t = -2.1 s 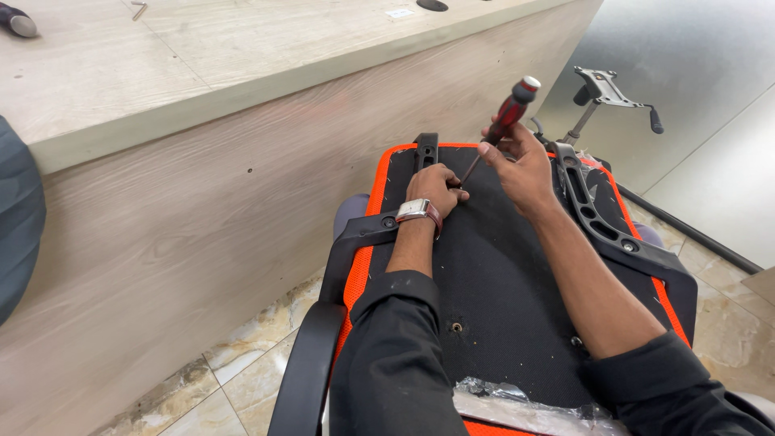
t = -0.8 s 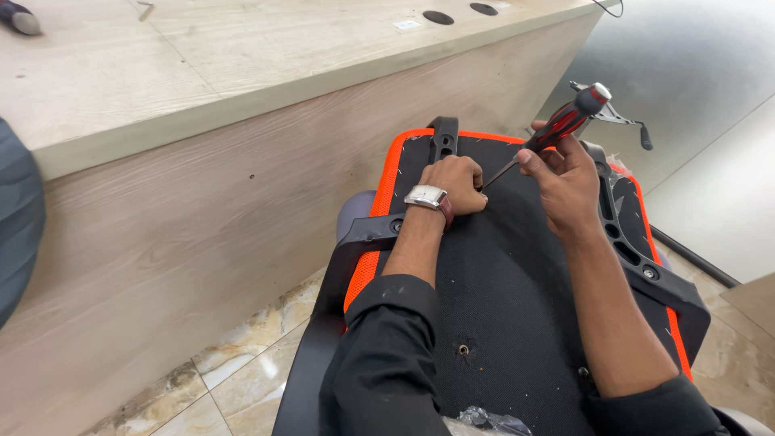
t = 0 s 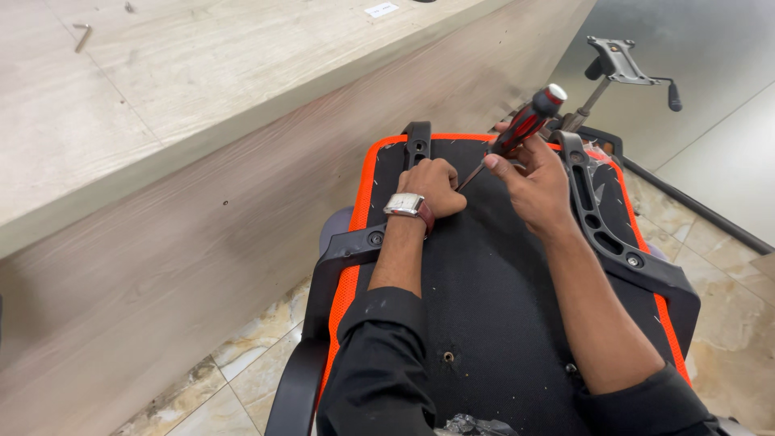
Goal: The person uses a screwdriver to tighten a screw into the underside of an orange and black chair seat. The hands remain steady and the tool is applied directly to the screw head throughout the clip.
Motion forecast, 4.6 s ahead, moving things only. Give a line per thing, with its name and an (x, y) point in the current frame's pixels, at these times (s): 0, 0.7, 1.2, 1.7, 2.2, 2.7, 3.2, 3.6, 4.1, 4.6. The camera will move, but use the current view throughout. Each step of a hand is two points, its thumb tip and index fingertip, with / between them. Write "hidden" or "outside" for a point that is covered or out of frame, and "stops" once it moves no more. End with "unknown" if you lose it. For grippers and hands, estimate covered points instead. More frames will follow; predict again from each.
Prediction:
red and black screwdriver: (519, 128) (516, 125) (503, 126) (506, 133) (504, 126) (501, 129) (495, 131) (501, 124) (494, 126) (506, 127)
left hand: (446, 201)/(448, 198) (462, 196)/(459, 188) (464, 185)/(464, 174) (472, 173)/(468, 181) (466, 193)/(467, 177) (449, 204)/(457, 192) (454, 205)/(450, 201) (473, 206)/(455, 196) (469, 201)/(454, 196) (470, 200)/(454, 196)
right hand: (486, 162)/(498, 129) (485, 155)/(498, 126) (474, 155)/(486, 127) (481, 156)/(487, 131) (481, 150)/(490, 126) (477, 153)/(486, 127) (472, 157)/(481, 129) (479, 151)/(488, 129) (470, 157)/(482, 133) (480, 156)/(494, 126)

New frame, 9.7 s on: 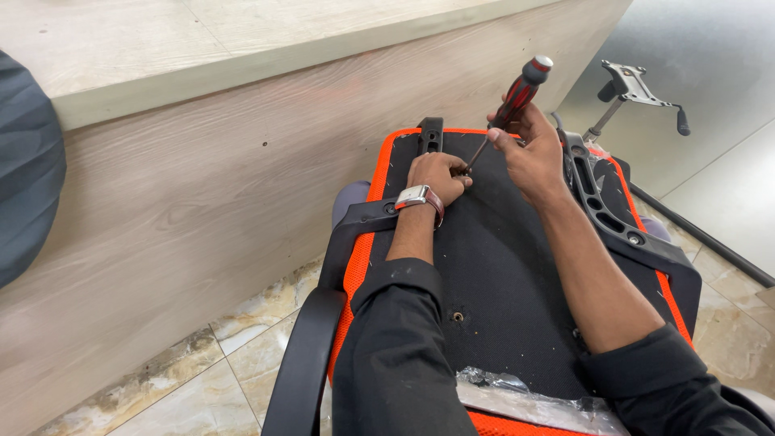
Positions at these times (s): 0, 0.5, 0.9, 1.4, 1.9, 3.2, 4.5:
red and black screwdriver: (515, 102) (515, 101) (517, 105) (516, 106) (516, 106) (512, 141) (538, 105)
right hand: (489, 134)/(503, 98) (491, 133)/(507, 99) (485, 136)/(504, 102) (484, 138)/(501, 105) (484, 135)/(503, 101) (462, 157)/(473, 141) (515, 121)/(528, 100)

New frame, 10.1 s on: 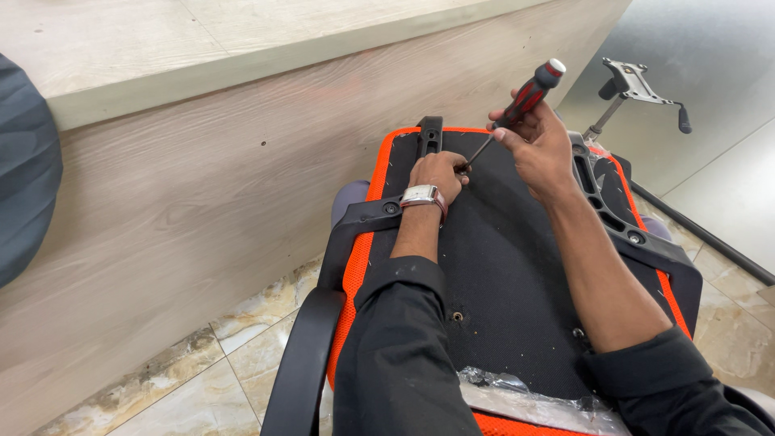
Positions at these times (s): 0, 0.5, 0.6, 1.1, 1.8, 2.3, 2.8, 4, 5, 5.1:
red and black screwdriver: (523, 102) (521, 101) (522, 104) (522, 102) (521, 103) (518, 103) (517, 100) (517, 106) (505, 116) (515, 112)
left hand: (463, 174)/(468, 172) (462, 178)/(468, 175) (467, 179)/(466, 170) (461, 178)/(466, 171) (464, 181)/(464, 175) (472, 182)/(464, 176) (477, 188)/(465, 175) (467, 178)/(471, 170) (475, 190)/(473, 175) (466, 184)/(473, 177)
right hand: (497, 133)/(513, 93) (497, 134)/(511, 92) (489, 133)/(510, 95) (489, 133)/(507, 99) (493, 133)/(509, 96) (491, 133)/(505, 95) (494, 131)/(509, 96) (497, 131)/(508, 99) (483, 138)/(502, 122) (490, 132)/(506, 119)

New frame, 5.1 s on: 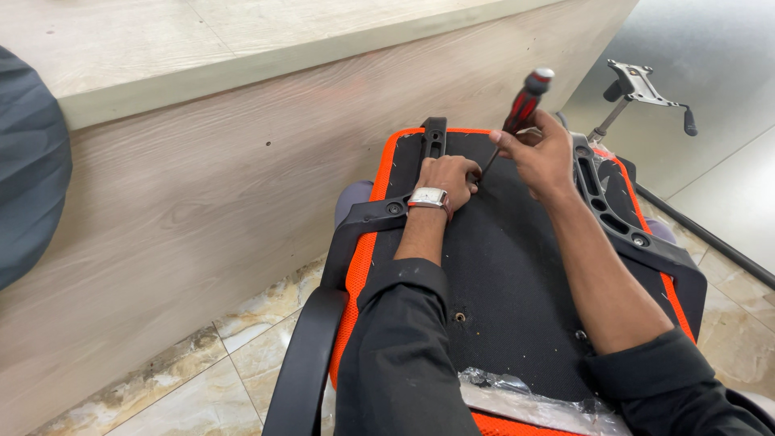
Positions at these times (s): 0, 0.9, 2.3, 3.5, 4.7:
red and black screwdriver: (519, 114) (542, 105) (543, 103) (539, 103) (536, 104)
right hand: (494, 134)/(510, 121) (512, 120)/(526, 107) (512, 120)/(524, 108) (508, 122)/(518, 111) (502, 120)/(522, 111)

